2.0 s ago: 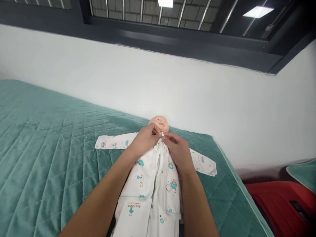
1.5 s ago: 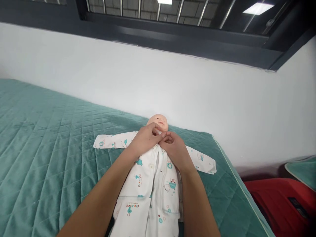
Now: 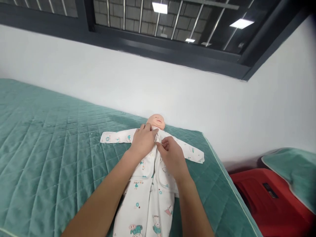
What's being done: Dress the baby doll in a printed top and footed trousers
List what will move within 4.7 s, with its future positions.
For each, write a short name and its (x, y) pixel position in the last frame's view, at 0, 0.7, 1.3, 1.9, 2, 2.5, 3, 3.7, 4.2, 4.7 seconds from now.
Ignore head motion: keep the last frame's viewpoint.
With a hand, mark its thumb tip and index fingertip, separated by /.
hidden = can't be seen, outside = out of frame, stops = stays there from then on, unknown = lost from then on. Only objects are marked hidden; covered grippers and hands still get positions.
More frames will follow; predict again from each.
left hand: (152, 138)/(158, 132) (151, 133)/(158, 129) (156, 136)/(157, 140) (159, 140)/(159, 143) (159, 140)/(159, 142) (158, 143)/(157, 137) (158, 142)/(158, 140) (152, 144)/(154, 143) (155, 140)/(154, 142) (155, 144)/(154, 146)
right hand: (158, 142)/(161, 144) (158, 135)/(157, 132) (162, 144)/(165, 149) (161, 141)/(160, 142) (160, 141)/(160, 142) (155, 146)/(158, 143) (156, 147)/(155, 140) (158, 161)/(162, 162) (161, 156)/(163, 163) (161, 157)/(161, 163)

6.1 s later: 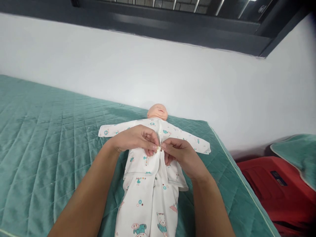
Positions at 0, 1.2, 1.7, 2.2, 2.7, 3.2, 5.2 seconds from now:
left hand: (159, 149)/(159, 148) (160, 153)/(158, 151) (151, 154)/(158, 152) (150, 154)/(158, 150) (150, 153)/(157, 147) (153, 154)/(154, 154) (160, 128)/(164, 123)
right hand: (162, 144)/(164, 154) (163, 140)/(163, 149) (163, 140)/(163, 149) (163, 140)/(163, 150) (164, 140)/(165, 151) (181, 132)/(179, 139) (162, 131)/(159, 121)

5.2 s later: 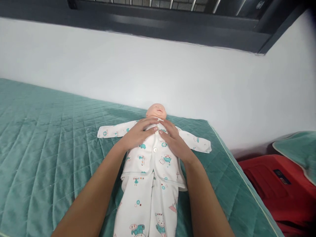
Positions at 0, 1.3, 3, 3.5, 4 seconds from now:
left hand: (158, 128)/(163, 122) (116, 133)/(116, 123) unknown
right hand: (161, 131)/(158, 120) (192, 146)/(196, 138) unknown

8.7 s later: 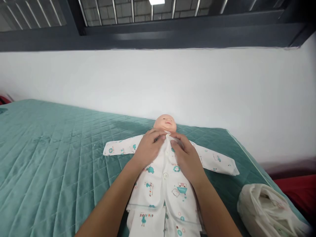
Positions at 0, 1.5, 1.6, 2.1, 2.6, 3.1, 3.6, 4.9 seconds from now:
left hand: (164, 136)/(170, 134) (166, 138)/(173, 135) (165, 138)/(172, 134) (161, 147)/(167, 144) (166, 155)/(170, 152) (165, 156)/(169, 153) (166, 156)/(168, 153) (162, 181)/(166, 178)
right hand: (173, 140)/(170, 134) (173, 141)/(170, 132) (173, 141)/(169, 133) (178, 148)/(174, 141) (170, 156)/(170, 156) (170, 156)/(174, 153) (168, 155)/(173, 150) (164, 182)/(165, 170)

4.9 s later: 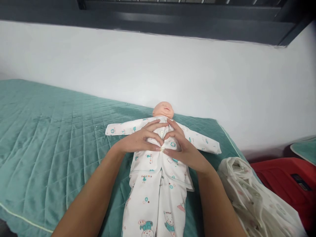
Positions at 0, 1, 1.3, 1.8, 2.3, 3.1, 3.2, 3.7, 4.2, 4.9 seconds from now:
left hand: (161, 151)/(165, 149) (164, 150)/(163, 149) (165, 150)/(163, 149) (166, 150)/(164, 149) (160, 141)/(159, 139) (147, 124)/(146, 127) (141, 123)/(140, 125) (140, 122)/(143, 118) (139, 124)/(143, 119) (132, 125)/(137, 119)
right hand: (164, 150)/(165, 143) (166, 149)/(166, 148) (167, 150)/(166, 148) (167, 149)/(166, 148) (173, 145)/(173, 145) (179, 130)/(181, 131) (185, 131)/(186, 131) (189, 134)/(186, 126) (183, 133)/(182, 126) (197, 132)/(192, 129)

